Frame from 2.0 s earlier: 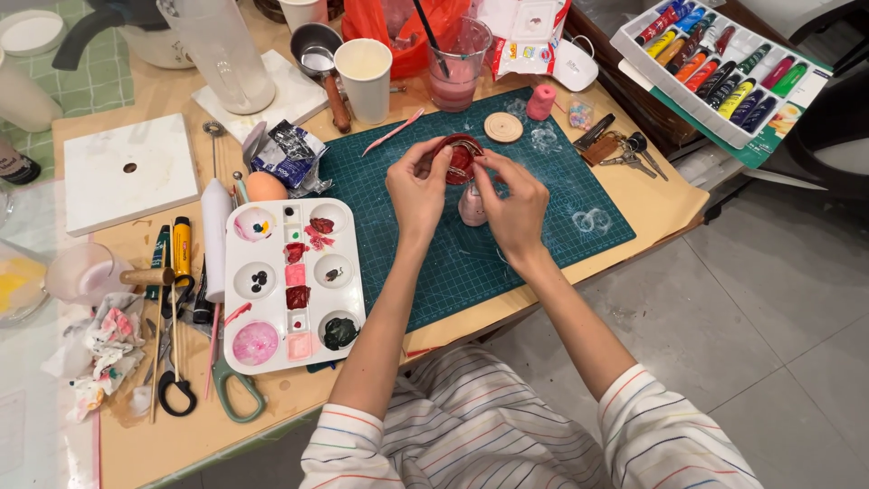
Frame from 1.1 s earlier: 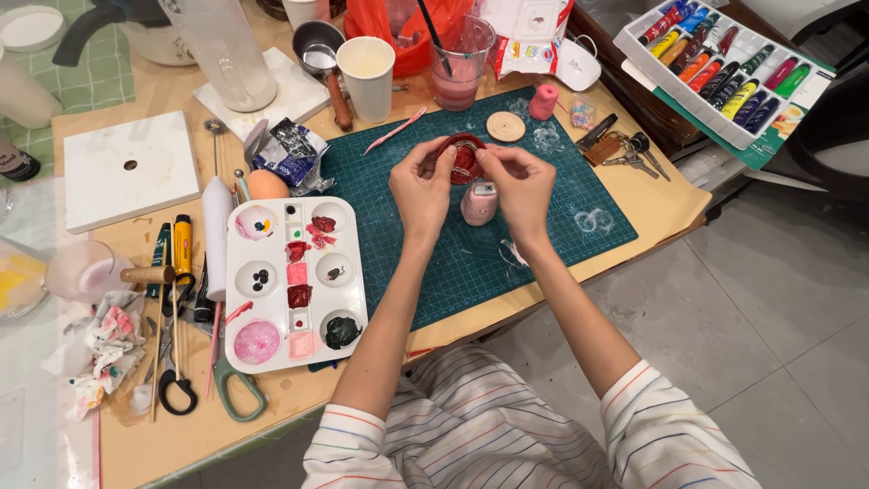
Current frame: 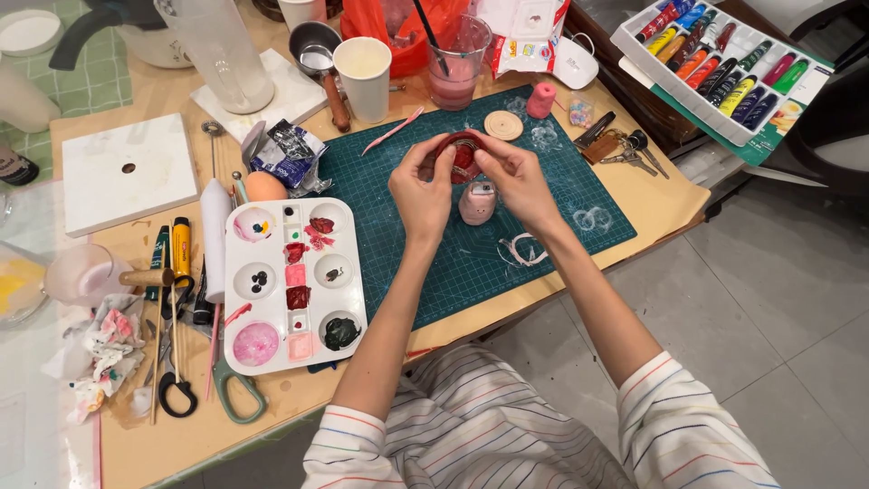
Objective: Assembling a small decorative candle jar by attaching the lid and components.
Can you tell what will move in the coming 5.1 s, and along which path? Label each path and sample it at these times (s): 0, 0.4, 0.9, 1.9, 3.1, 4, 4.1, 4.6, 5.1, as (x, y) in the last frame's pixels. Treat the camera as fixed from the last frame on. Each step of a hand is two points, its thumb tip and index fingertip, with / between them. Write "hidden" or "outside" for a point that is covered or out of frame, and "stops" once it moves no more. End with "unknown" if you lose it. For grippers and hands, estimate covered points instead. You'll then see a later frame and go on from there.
dark red round lid: (460, 158) (460, 156) (459, 156) (460, 157) (480, 156) (513, 149) (516, 139) (538, 133) (548, 189)
thin wire coil: (464, 153) (464, 153) (463, 153) (466, 155) (484, 154) (502, 149) (504, 148) stops
left hand: (450, 147)/(448, 134) (450, 146)/(449, 134) (452, 148)/(450, 133) (449, 148)/(448, 135) (464, 146)/(459, 133) (509, 140)/(497, 103) (505, 139)/(484, 109) (502, 145)/(496, 140) (503, 150)/(497, 144)
right hand: (477, 154)/(468, 132) (479, 159)/(466, 136) (474, 159)/(468, 132) (494, 139)/(469, 130) (481, 184)/(481, 170) (536, 138)/(508, 126) (537, 137)/(516, 122) (565, 131)/(545, 116) (554, 160)/(549, 176)

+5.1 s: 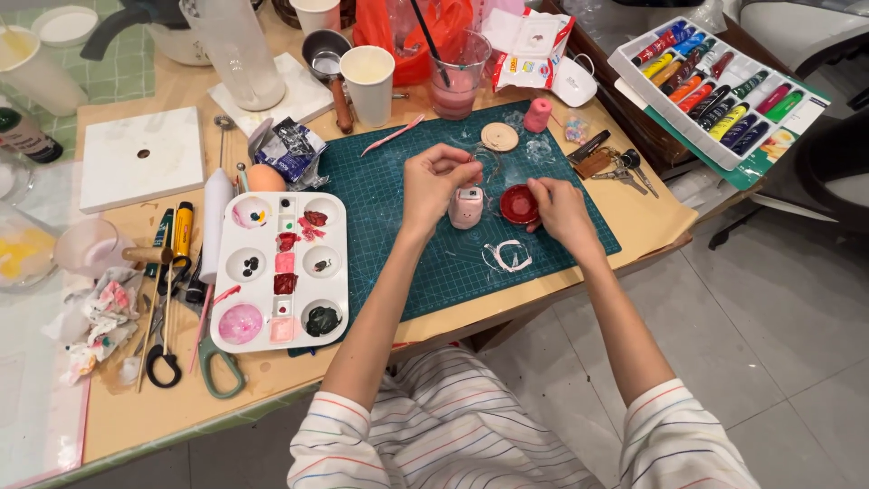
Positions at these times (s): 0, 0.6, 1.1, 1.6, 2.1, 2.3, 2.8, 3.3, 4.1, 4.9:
thin wire coil: (483, 164) (494, 181) (493, 193) (485, 186) (480, 189) (473, 184) (471, 187) (472, 185) (463, 188) (473, 185)
left hand: (477, 166)/(472, 159) (485, 180)/(482, 175) (481, 194)/(487, 187) (477, 187)/(476, 185) (473, 185)/(470, 185) (464, 182)/(460, 183) (456, 183)/(458, 179) (458, 182)/(462, 176) (452, 179)/(460, 177) (461, 182)/(466, 175)
right hand: (529, 178)/(525, 194) (503, 185)/(496, 190) (499, 192)/(493, 202) (504, 172)/(491, 187) (498, 176)/(487, 186) (488, 173)/(482, 185) (486, 185)/(478, 195) (476, 190)/(475, 194) (464, 199)/(473, 202) (474, 192)/(478, 193)

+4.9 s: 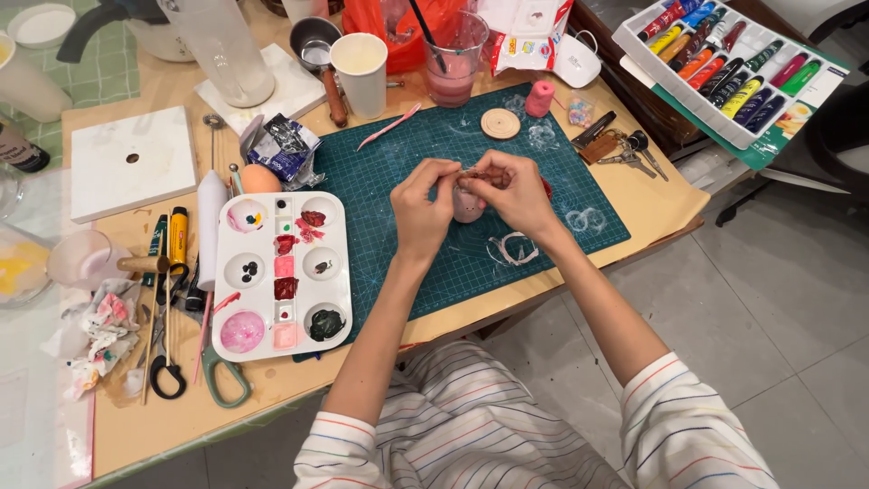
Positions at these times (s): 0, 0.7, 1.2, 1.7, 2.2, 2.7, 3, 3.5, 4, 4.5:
thin wire coil: (464, 174) (464, 173) (470, 179) (474, 190) (471, 192) (472, 193) (475, 198) (476, 192) (477, 183) (479, 184)
left hand: (452, 171)/(456, 164) (449, 170)/(454, 167) (459, 178)/(463, 176) (452, 188)/(463, 184) (451, 191)/(459, 191) (454, 177)/(464, 167) (482, 189)/(479, 185) (479, 178)/(471, 178) (474, 164)/(478, 164) (473, 176)/(474, 174)
right hand: (466, 181)/(470, 182) (478, 174)/(475, 170) (481, 175)/(481, 170) (490, 183)/(485, 187) (494, 188)/(490, 191) (492, 184)/(501, 175) (489, 189)/(505, 183) (483, 188)/(498, 175) (483, 178)/(499, 188) (486, 176)/(506, 189)

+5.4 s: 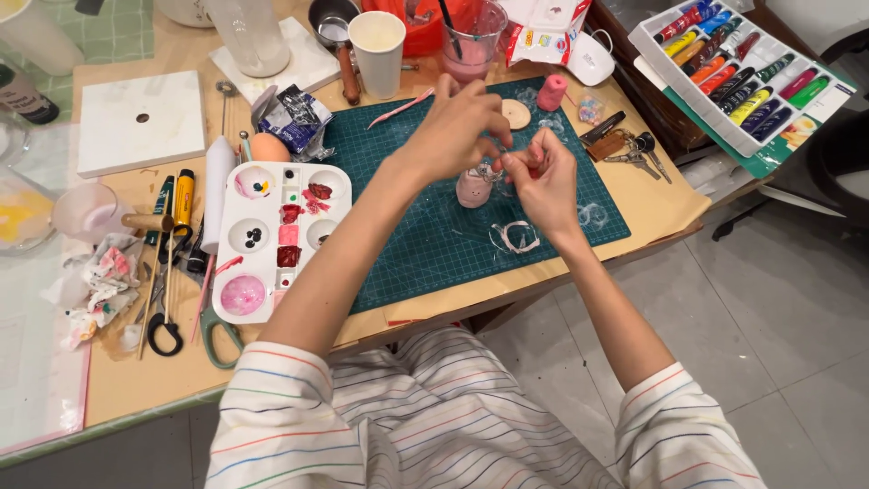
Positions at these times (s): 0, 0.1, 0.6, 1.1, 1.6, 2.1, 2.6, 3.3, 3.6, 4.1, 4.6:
thin wire coil: (494, 166) (496, 166) (493, 164) (495, 162) (495, 165) (495, 165) (497, 162) (501, 153) (505, 157) (511, 162) (507, 149)
left hand: (492, 156)/(500, 148) (494, 150)/(497, 148) (491, 155)/(488, 153) (493, 152)/(502, 145) (492, 153)/(493, 152) (492, 151)/(492, 156) (490, 144)/(493, 140) (493, 145)/(492, 142) (510, 159)/(518, 143) (503, 162)/(505, 141) (496, 151)/(498, 146)
right hand: (504, 155)/(533, 160) (505, 156)/(534, 162) (499, 162)/(521, 180) (505, 157)/(533, 168) (506, 158)/(535, 166) (508, 157)/(529, 178) (509, 150)/(539, 159) (509, 151)/(539, 164) (516, 146)/(545, 158) (525, 145)/(538, 149) (527, 146)/(534, 124)

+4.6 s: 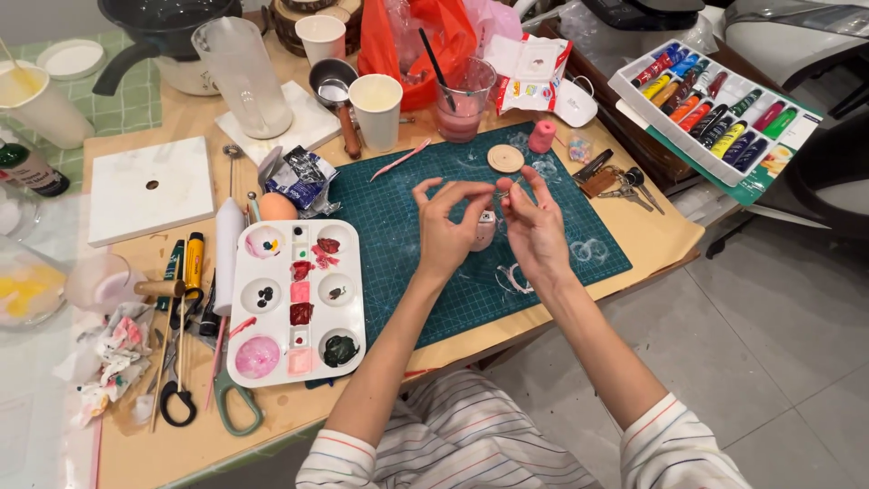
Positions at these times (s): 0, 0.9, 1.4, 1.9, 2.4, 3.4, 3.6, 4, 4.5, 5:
thin wire coil: (498, 194) (501, 213) (502, 217) (494, 224) (492, 220) (498, 222) (496, 217) (497, 219) (498, 212) (500, 221)
left hand: (488, 197)/(490, 193) (488, 210)/(487, 210) (485, 219)/(490, 217) (486, 222)/(489, 217) (485, 217)/(486, 215) (485, 218)/(488, 220) (480, 214)/(482, 217) (484, 214)/(485, 213) stops
right hand: (516, 190)/(521, 169) (516, 193)/(513, 162) (522, 197)/(517, 231) (503, 229)/(495, 237) (503, 222)/(503, 209) (517, 216)/(505, 214) (523, 207)/(505, 217) (519, 211)/(505, 228) (515, 223)/(508, 209) (527, 218)/(507, 222)

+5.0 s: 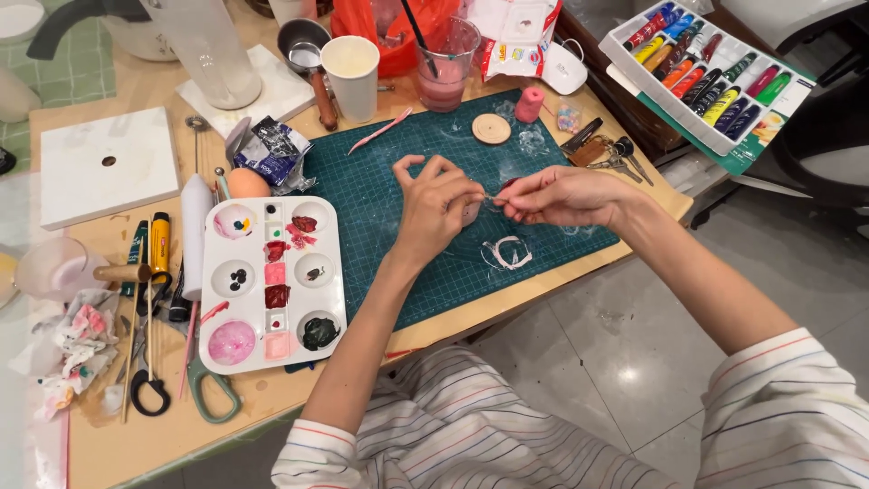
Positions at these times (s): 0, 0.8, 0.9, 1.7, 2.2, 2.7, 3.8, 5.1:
thin wire coil: (490, 198) (483, 197) (486, 195) (482, 187) (482, 182) stops
left hand: (476, 194)/(478, 196) (477, 193)/(477, 195) (477, 192)/(479, 193) (465, 185)/(466, 174) (468, 184)/(472, 184) (472, 196)/(467, 173) (464, 175)/(470, 185) (456, 177)/(463, 194)
right hand: (518, 195)/(498, 199) (493, 192)/(479, 207) (494, 193)/(481, 204) (502, 181)/(491, 196) (503, 177)/(490, 190) (505, 170)/(492, 181) (496, 178)/(484, 189) (501, 181)/(493, 177)

